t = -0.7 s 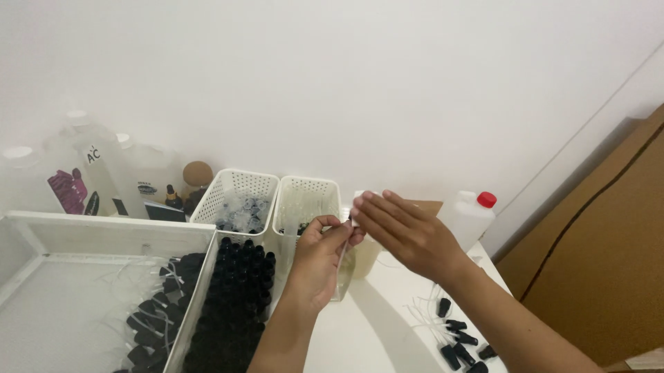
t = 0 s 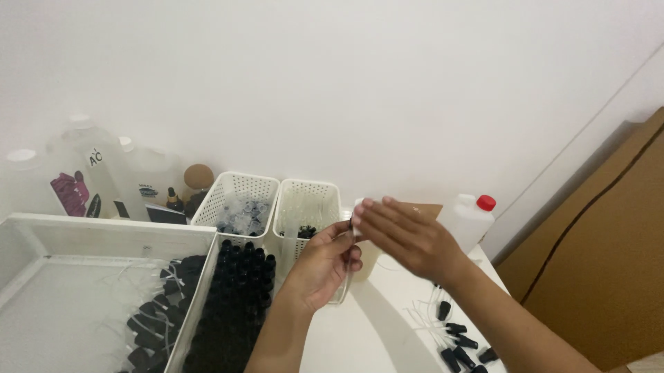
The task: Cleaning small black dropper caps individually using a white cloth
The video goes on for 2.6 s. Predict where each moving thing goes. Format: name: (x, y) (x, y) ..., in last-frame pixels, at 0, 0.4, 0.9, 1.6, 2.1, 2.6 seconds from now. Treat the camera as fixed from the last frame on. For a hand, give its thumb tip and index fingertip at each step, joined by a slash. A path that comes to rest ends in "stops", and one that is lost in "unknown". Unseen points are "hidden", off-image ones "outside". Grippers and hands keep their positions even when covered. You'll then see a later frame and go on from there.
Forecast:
left hand: (353, 236)/(358, 226) (358, 238)/(363, 239) (357, 239)/(365, 237) (354, 238)/(369, 239) (354, 238)/(370, 243) (351, 236)/(363, 243)
right hand: (372, 231)/(351, 217) (388, 226)/(365, 211) (388, 217)/(365, 205) (389, 216)/(368, 204) (385, 226)/(365, 213) (379, 228)/(361, 215)

